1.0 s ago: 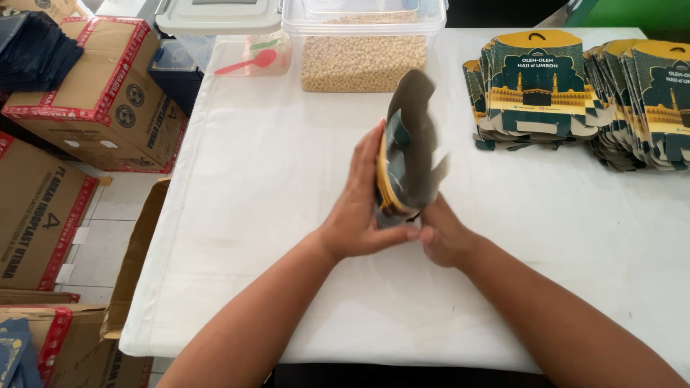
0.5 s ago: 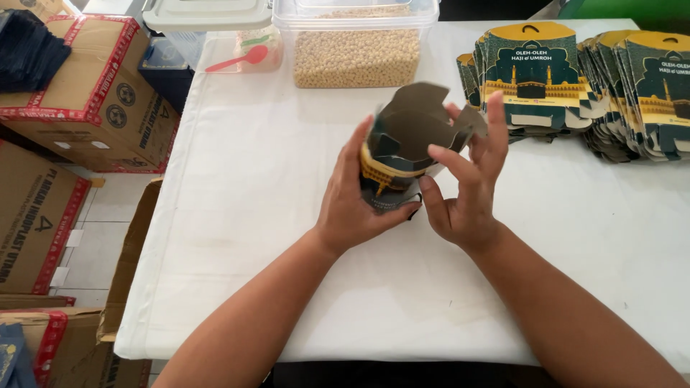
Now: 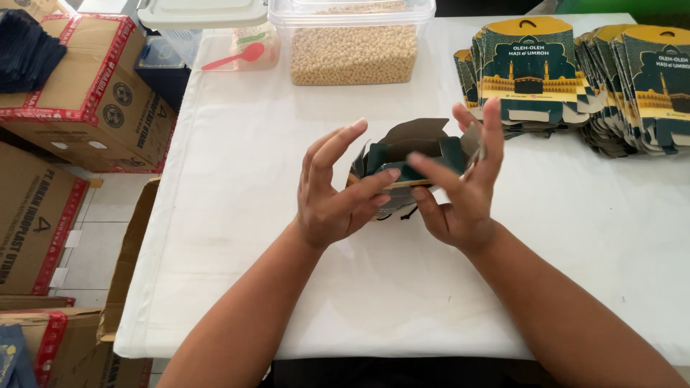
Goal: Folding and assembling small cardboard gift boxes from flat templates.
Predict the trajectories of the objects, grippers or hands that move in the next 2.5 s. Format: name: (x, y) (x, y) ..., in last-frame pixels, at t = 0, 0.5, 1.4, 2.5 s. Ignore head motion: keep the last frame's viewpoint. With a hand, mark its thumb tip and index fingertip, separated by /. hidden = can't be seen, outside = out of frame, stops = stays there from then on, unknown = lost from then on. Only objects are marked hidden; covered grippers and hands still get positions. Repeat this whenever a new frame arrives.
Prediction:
left hand: (380, 196)/(394, 172) (370, 170)/(373, 157) (403, 203)/(388, 171) (362, 184)/(360, 140)
right hand: (421, 184)/(411, 162) (438, 168)/(424, 153) (412, 200)/(416, 183) (423, 183)/(443, 158)

